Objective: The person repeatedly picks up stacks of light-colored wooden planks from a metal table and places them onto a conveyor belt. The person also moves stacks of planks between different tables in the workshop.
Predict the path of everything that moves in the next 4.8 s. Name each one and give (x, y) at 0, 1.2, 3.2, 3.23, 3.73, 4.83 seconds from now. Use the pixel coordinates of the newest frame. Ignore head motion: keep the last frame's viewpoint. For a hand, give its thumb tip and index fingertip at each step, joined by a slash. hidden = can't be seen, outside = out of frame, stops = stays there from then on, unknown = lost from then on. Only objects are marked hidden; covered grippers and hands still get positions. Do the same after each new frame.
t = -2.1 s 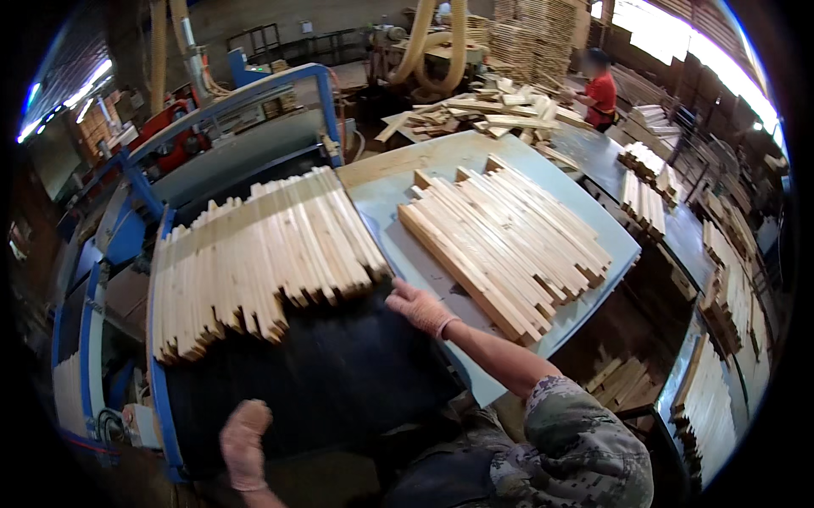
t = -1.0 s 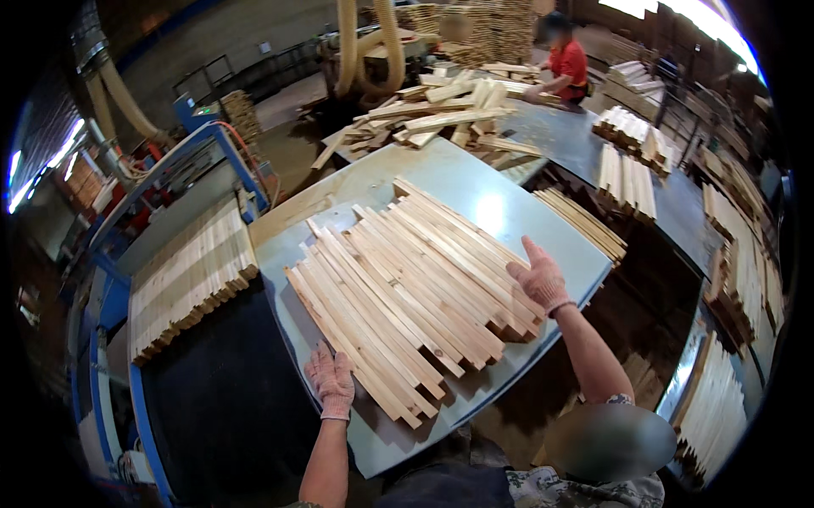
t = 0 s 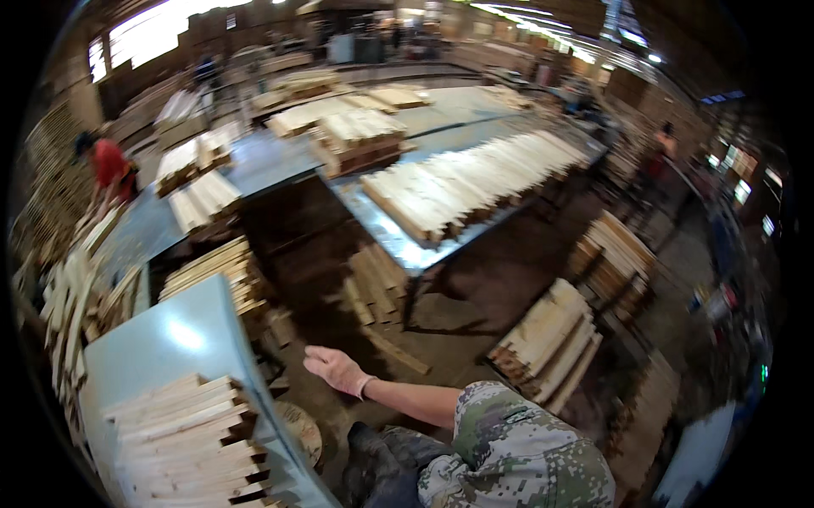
left hand: outside (472, 439)/(467, 441) outside outside (430, 505)/outside (349, 411)/(357, 417)
right hand: (308, 361)/(307, 356) (513, 423)/(515, 434) (512, 432)/(516, 438) (514, 433)/(518, 439) (526, 431)/(527, 436) (476, 367)/(483, 365)

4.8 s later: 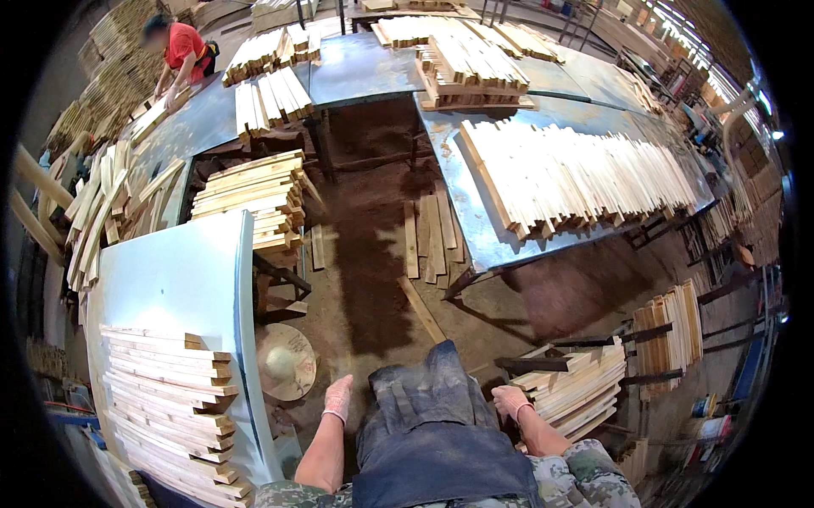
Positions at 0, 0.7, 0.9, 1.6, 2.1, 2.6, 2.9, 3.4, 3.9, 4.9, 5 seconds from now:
left hand: (348, 378)/(353, 385) (342, 383)/(344, 391) (325, 321)/(327, 329) (341, 286)/(347, 297) (351, 238)/(352, 251) (376, 254)/(374, 265) (392, 271)/(388, 279) (402, 264)/(396, 265) (404, 267)/(402, 266) (419, 245)/(417, 245) (420, 240)/(419, 241)
right hand: (491, 392)/(499, 395) (469, 326)/(471, 330) (468, 318)/(468, 322) (459, 339)/(459, 341) (451, 285)/(454, 298) (423, 255)/(435, 264) (443, 268)/(457, 271) (456, 252)/(471, 255) (453, 246)/(462, 253) (443, 243)/(449, 252) (442, 244)/(447, 253)

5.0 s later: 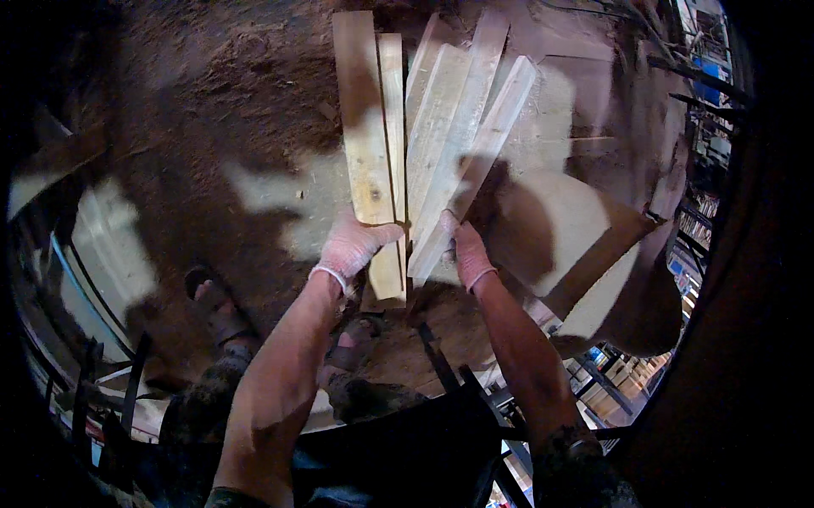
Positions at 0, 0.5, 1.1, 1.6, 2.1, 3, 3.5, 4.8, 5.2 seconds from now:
small bundle of pale wooden planks: (424, 159) (419, 157) (399, 168) (393, 175) (405, 231) (363, 254) (442, 460) hidden hidden
left hand: (402, 237)/(392, 219) (395, 238)/(393, 224) (352, 238)/(365, 230) (335, 242)/(355, 229) (343, 255)/(354, 249) (329, 277)/(340, 280) (355, 382)/(358, 342) unknown
right hand: (443, 218)/(443, 223) (446, 218)/(431, 228) (419, 220)/(399, 225) (415, 229)/(390, 224) (423, 254)/(391, 250) (380, 274)/(363, 277) (428, 393)/(374, 352) unknown

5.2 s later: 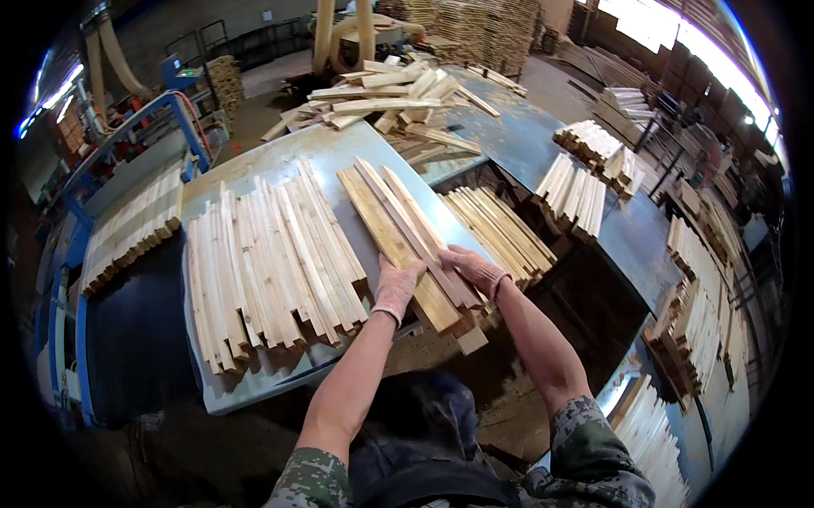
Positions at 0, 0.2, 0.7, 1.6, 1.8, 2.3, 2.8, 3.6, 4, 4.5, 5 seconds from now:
small bundle of pale wooden planks: (410, 248) (405, 246) (406, 245) (405, 244) (406, 247) (404, 246) (397, 237) (391, 231) (390, 231) stops
orange-brown wooden plank: hidden hidden hidden hidden hidden hidden (400, 226) (396, 225) (396, 225) (390, 228) (379, 225)
left hand: (424, 263)/(394, 248) (416, 271)/(394, 253) (416, 271)/(392, 261) (384, 266)/(393, 263) (370, 259)/(387, 253) (370, 252)/(391, 253) (395, 242)/(385, 249) (392, 256)/(357, 242) (417, 260)/(386, 247) (402, 259)/(381, 251) (380, 255)/(373, 251)
right hand: (437, 258)/(439, 254) (420, 276)/(440, 245) (452, 263)/(441, 245) (457, 255)/(440, 253) (450, 252)/(434, 258) (443, 248)/(429, 253) (431, 238)/(416, 234) (424, 241)/(430, 227) (416, 236)/(427, 222) (409, 234)/(422, 227) (398, 234)/(409, 226)

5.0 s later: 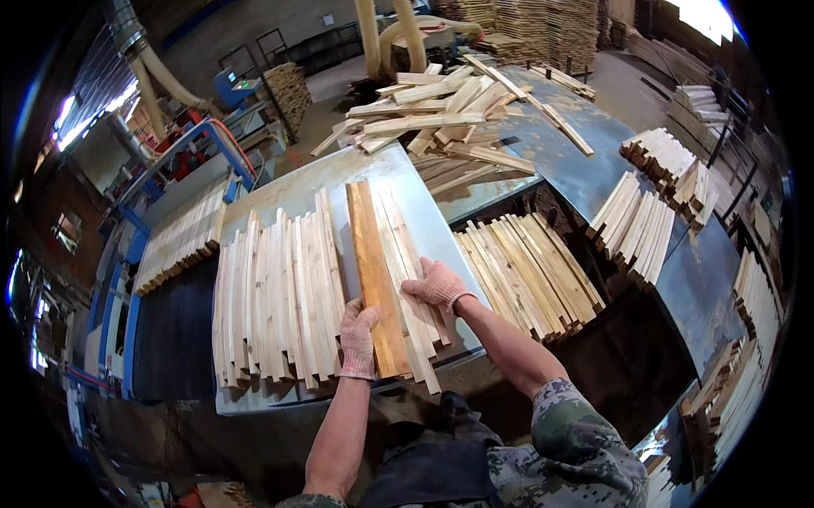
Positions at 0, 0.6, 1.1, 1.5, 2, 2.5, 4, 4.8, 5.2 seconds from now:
small bundle of pale wooden planks: (401, 273) (382, 288) stops
orange-brown wooden plank: (376, 279) (356, 310) (373, 356) (419, 421) (459, 473) (481, 492) (591, 447) (696, 418) (739, 375)
left hand: (375, 310)/(373, 303) (355, 355)/(357, 342) (347, 406)/(359, 389) (371, 445)/(388, 433) (401, 469)/(415, 467) (420, 483)/(432, 483) (522, 485)/(544, 462) (568, 410)/(567, 400) (521, 386)/(520, 388)
right hand: (404, 285)/(425, 273) (393, 295)/(410, 276) (389, 353)/(390, 339) (413, 433)/(421, 415) (459, 478)/(467, 461) (492, 493)/(498, 478) (545, 463)/(547, 457) (662, 442)/(660, 442) (717, 399)/(720, 402)

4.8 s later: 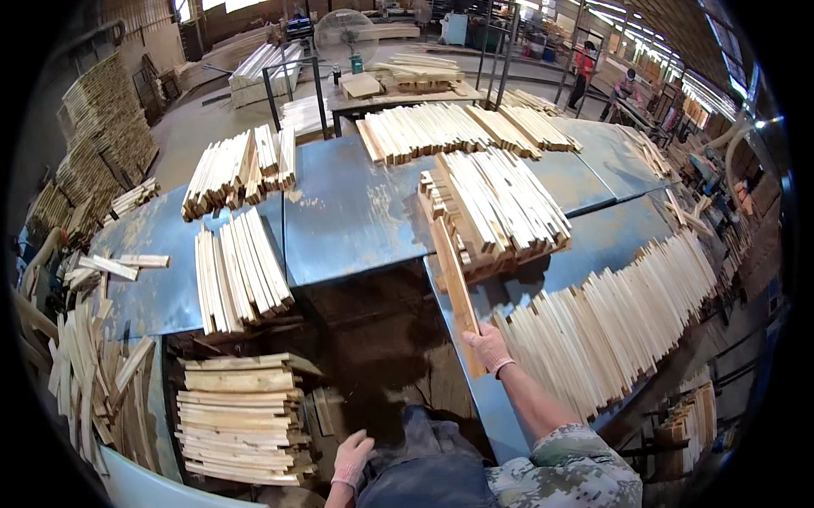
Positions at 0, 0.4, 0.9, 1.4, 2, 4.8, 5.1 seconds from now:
orange-brown wooden plank: (457, 295) (450, 203) (454, 204) hidden hidden hidden hidden
left hand: (372, 444)/(365, 435) (343, 458)/(346, 456) (363, 447)/(366, 450) (379, 478)/(379, 479) outside unknown
right hand: (463, 340)/(464, 336) (459, 236)/(466, 230) (462, 230)/(462, 211) (377, 348)/(374, 344) outside unknown

